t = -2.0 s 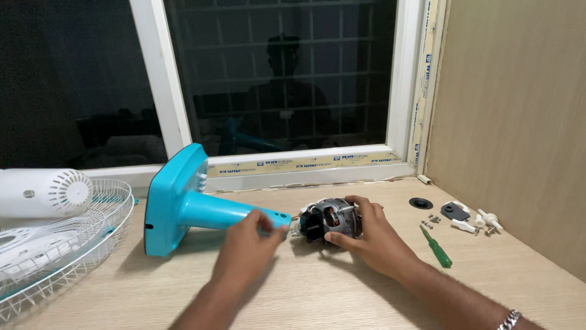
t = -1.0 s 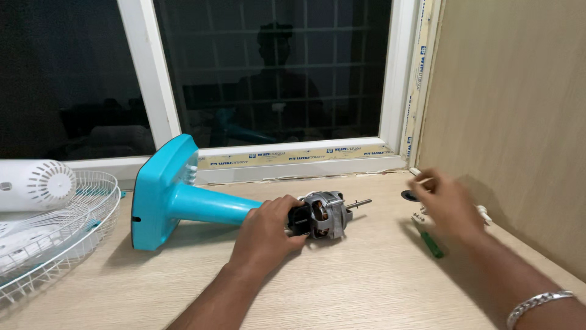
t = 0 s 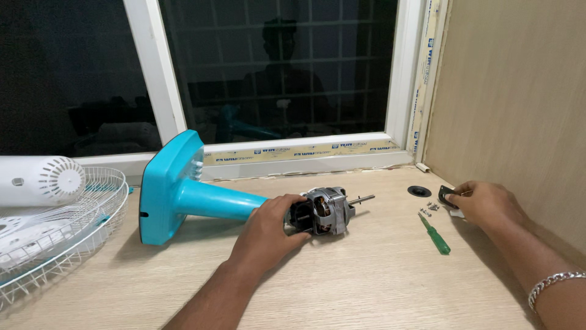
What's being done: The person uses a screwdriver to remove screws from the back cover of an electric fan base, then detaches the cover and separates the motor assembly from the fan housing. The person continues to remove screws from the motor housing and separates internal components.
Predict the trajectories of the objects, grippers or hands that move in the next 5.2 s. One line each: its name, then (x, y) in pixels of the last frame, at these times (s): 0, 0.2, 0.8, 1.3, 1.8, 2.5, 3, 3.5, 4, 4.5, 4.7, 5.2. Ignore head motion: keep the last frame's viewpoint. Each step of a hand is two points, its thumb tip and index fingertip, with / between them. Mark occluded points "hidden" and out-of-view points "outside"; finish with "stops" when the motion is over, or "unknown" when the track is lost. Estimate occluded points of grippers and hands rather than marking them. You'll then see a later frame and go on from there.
gray metal fan motor with black gearbox: (324, 212) (325, 212) (328, 214) (328, 205) (328, 205) (332, 213) (336, 212) stops
dark gray gearbox cover plate: (449, 195) (441, 183) (390, 219) (390, 219) (387, 219) (383, 219) (379, 216) (384, 218) stops
small metal screw: hidden hidden hidden hidden hidden hidden hidden hidden hidden (430, 209) (430, 208) (433, 190)
left hand: (309, 241)/(303, 198) (302, 236)/(299, 198) (297, 238)/(304, 200) (355, 243)/(344, 225) (313, 211)/(318, 189) (314, 243)/(313, 209) (332, 250)/(317, 203) (358, 244)/(342, 212) (313, 194)/(304, 202) (308, 193)/(302, 202) (308, 194)/(302, 202) (312, 208)/(307, 203)
right hand: (450, 201)/(459, 201) (444, 188)/(450, 189) (383, 192)/(387, 192) (357, 197)/(313, 237) (414, 162)/(326, 192) (384, 228)/(388, 213) (385, 223)/(389, 217) (453, 197)/(456, 199) (447, 209)/(443, 207) (439, 213)/(434, 209) (437, 211)/(433, 210) (433, 209)/(436, 201)

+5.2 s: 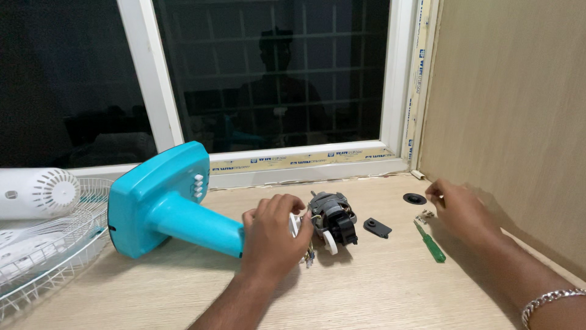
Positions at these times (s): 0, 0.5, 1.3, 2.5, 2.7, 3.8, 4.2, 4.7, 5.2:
gray metal fan motor with black gearbox: (333, 219) (335, 218) (333, 220) (333, 217) (332, 215) (311, 210) stops
small metal screw: (428, 196) (396, 192) (336, 215) (326, 223) (319, 221) (307, 214) (308, 212) hidden hidden
left hand: (307, 216)/(303, 212) (319, 243)/(325, 207) (339, 267)/(321, 203) (328, 230)/(326, 224) (319, 226)/(317, 221) (305, 218)/(303, 215) (306, 216)/(304, 215) (306, 218)/(302, 212) (305, 214)/(303, 209)
right hand: (429, 216)/(431, 207) (399, 193)/(398, 190) (341, 222)/(340, 216) (336, 248)/(345, 200) (329, 241)/(327, 206) (313, 229)/(315, 208) (314, 228)/(316, 207) (315, 232)/(316, 208) (316, 221)/(320, 204)

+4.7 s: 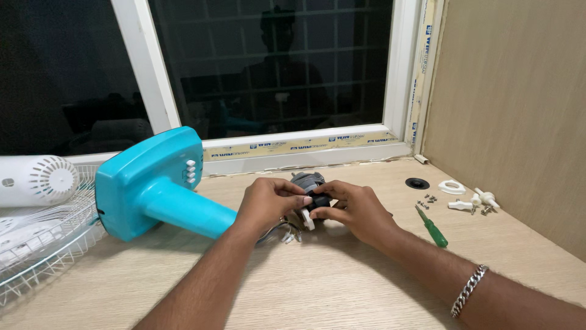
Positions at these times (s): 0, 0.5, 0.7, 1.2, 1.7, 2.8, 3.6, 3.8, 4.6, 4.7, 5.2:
green screwdriver: (433, 230) (433, 230) (434, 229) (434, 227) (393, 175) (337, 151) (323, 165) (320, 163) (310, 161) (311, 164) (312, 159)
left hand: (307, 203)/(302, 197) (305, 199)/(303, 193) (304, 198)/(301, 195) (309, 240)/(302, 180) (311, 233)/(297, 180) (307, 219)/(299, 190) (306, 212)/(296, 185) stops
right hand: (315, 216)/(317, 192) (316, 206)/(321, 188) (334, 189)/(347, 177) (411, 217)/(435, 207) (392, 178)/(394, 183) (323, 158)/(329, 153) (312, 175)/(318, 166) (311, 173)/(316, 164) (320, 163)/(310, 133) (316, 168)/(304, 142) (315, 175)/(305, 153)

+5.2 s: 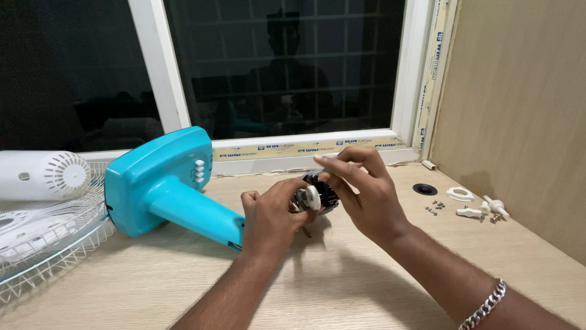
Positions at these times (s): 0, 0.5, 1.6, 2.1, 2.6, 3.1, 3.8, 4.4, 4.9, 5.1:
green screwdriver: (329, 162) (327, 171) (327, 173) (331, 166) (336, 169) (336, 170) (340, 165) stops
left hand: (316, 213)/(306, 188) (318, 213)/(308, 184) (316, 213)/(306, 187) (322, 217)/(312, 190) (318, 223)/(310, 191) (315, 224)/(313, 189) (322, 225)/(311, 185) (320, 219)/(309, 182) stops
right hand: (328, 178)/(318, 156) (325, 183)/(321, 155) (323, 178)/(313, 155) (336, 173)/(328, 144) (329, 171)/(326, 143) (327, 174)/(322, 149) (332, 173)/(335, 156) (331, 173)/(331, 158) (333, 170)/(334, 149) (333, 170)/(333, 147)

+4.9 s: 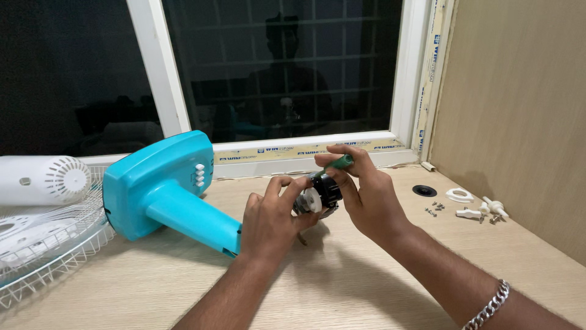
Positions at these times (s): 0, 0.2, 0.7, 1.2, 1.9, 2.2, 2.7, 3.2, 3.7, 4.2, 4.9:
green screwdriver: (339, 164) (337, 164) (326, 165) (328, 163) (336, 171) (333, 166) (329, 166) (325, 170) stops
right hand: (332, 172)/(333, 151) (332, 172)/(331, 149) (333, 170)/(323, 137) (329, 168)/(318, 139) (322, 173)/(321, 148) (324, 176)/(322, 146) (325, 169)/(316, 140) (321, 178)/(315, 150) (332, 171)/(324, 143) (322, 176)/(311, 150) (326, 174)/(316, 153)

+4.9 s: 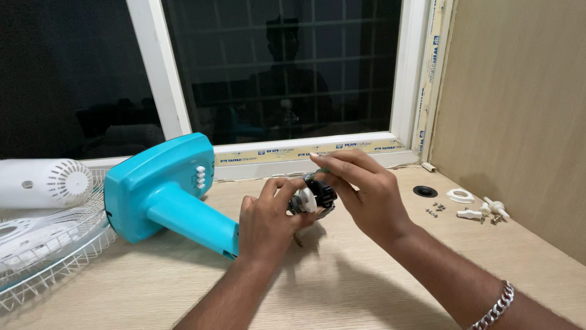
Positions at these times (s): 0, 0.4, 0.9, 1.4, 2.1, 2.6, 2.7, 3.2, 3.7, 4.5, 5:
gray metal fan motor with black gearbox: (312, 196) (314, 197) (314, 197) (312, 196) (322, 201) (330, 209) (331, 209) (335, 213) (331, 209) (323, 204) (318, 201)
green screwdriver: (323, 171) (324, 168) (329, 166) (324, 170) (351, 155) (404, 203) (399, 207) hidden hidden (407, 214) (407, 214)
left hand: (316, 220)/(304, 188) (318, 218)/(305, 187) (320, 220)/(305, 188) (320, 218)/(302, 186) (321, 226)/(314, 194) (327, 237)/(326, 205) (328, 238)/(327, 207) (332, 247)/(332, 214) (322, 213)/(308, 203) (295, 238)/(291, 201) (271, 206)/(262, 199)
right hand: (325, 175)/(314, 155) (325, 176)/(317, 149) (326, 176)/(319, 152) (328, 177)/(321, 162) (339, 162)/(354, 146) (402, 204)/(409, 201) (403, 212)/(409, 210) (346, 202)/(343, 182) (343, 211)/(340, 190) (328, 228)/(337, 184) (315, 236)/(307, 207)

